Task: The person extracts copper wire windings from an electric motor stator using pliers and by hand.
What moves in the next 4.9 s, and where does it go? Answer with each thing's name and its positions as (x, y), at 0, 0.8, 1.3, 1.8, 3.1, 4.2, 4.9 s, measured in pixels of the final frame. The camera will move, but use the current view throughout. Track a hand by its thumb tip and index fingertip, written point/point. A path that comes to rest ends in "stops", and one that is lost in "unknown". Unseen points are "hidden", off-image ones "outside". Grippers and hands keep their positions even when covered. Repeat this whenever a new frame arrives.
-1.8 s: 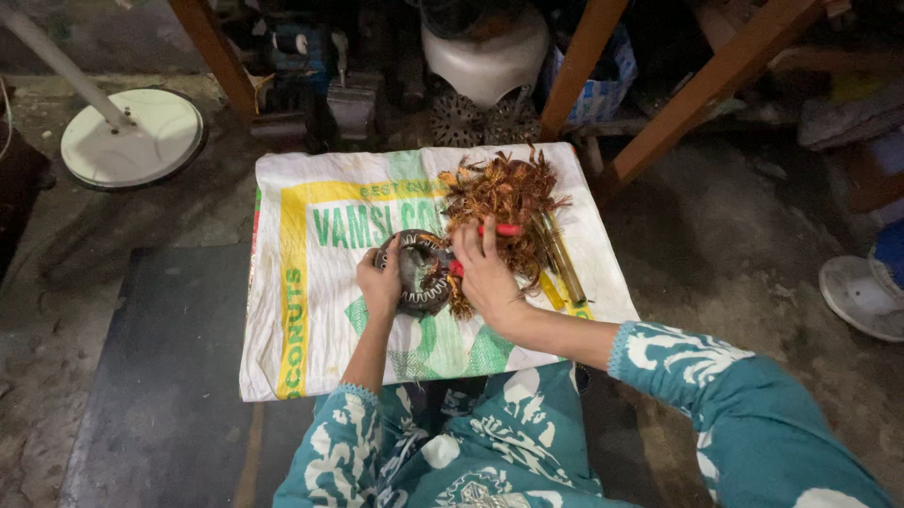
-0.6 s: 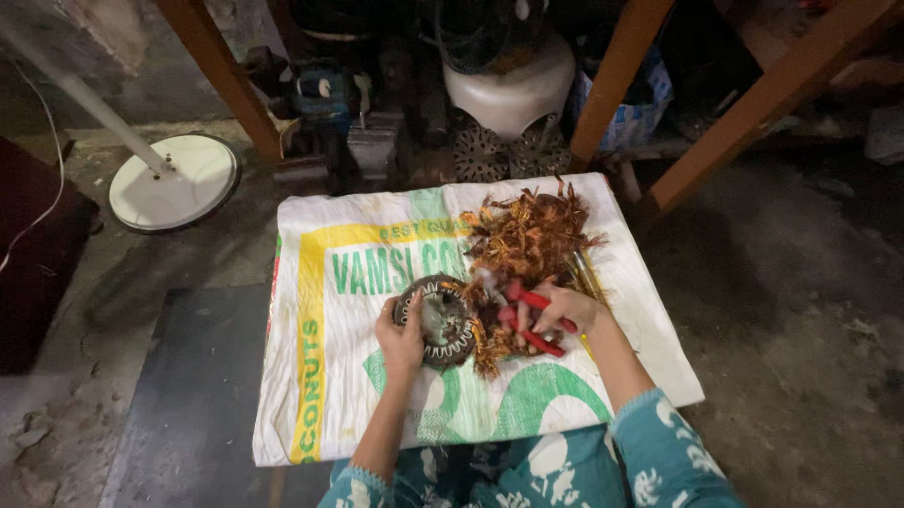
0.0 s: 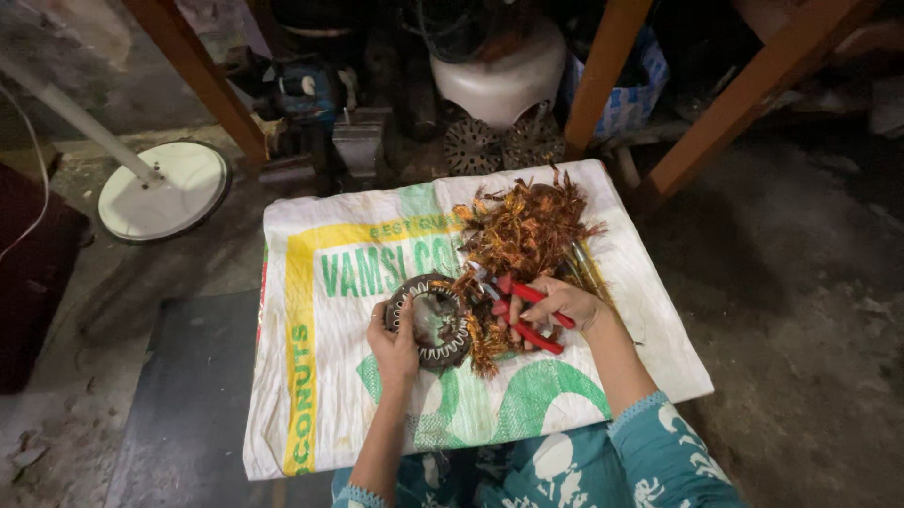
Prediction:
red-handled cutting pliers: (520, 303) (519, 308) (522, 313) (526, 314) (519, 311) (502, 313) (497, 408)
left hand: (406, 301)/(407, 297) (407, 306)/(404, 305) (410, 309)/(404, 309) (409, 309)/(406, 312) stops
right hand: (532, 317)/(516, 321) (531, 319)/(517, 325) (529, 320)/(518, 325) (536, 315)/(520, 328) (531, 331)/(509, 323) (525, 353)/(526, 332) (540, 439)/(530, 423)

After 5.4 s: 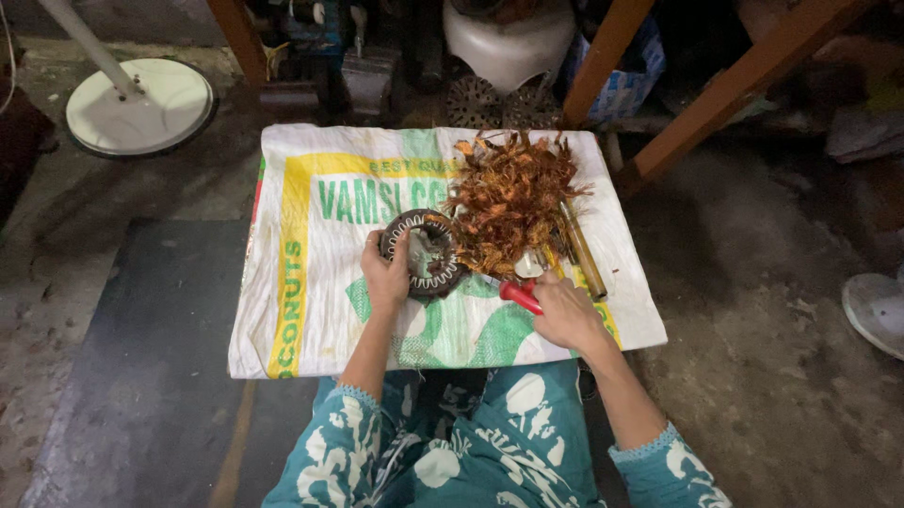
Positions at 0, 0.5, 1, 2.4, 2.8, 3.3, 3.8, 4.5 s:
red-handled cutting pliers: (518, 294) (498, 302) (487, 291) (483, 282) (489, 299) (498, 262) (507, 254) (501, 262)
right hand: (544, 314)/(540, 307) (513, 335)/(519, 322) (495, 325)/(503, 312) (492, 307)/(495, 309) (503, 333)/(494, 328) (501, 290)/(490, 281) (511, 277)/(526, 268) (477, 270)/(476, 264)

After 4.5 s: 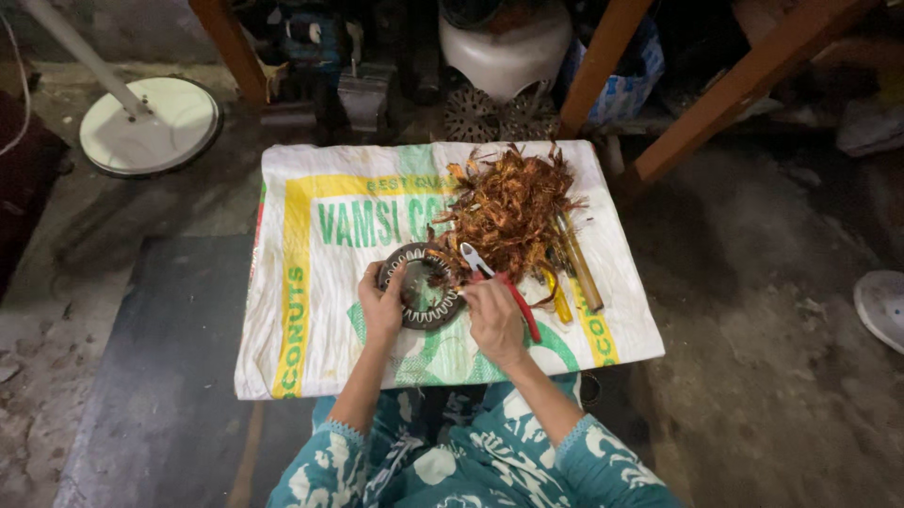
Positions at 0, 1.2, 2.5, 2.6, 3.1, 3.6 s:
ring-shaped motor stator: (422, 285) (421, 260) (416, 267) stops
left hand: (403, 264)/(400, 268) (405, 227)/(401, 232) (364, 249)/(386, 248) (360, 251)/(388, 250) (358, 250)/(388, 248) (365, 246)/(391, 248)

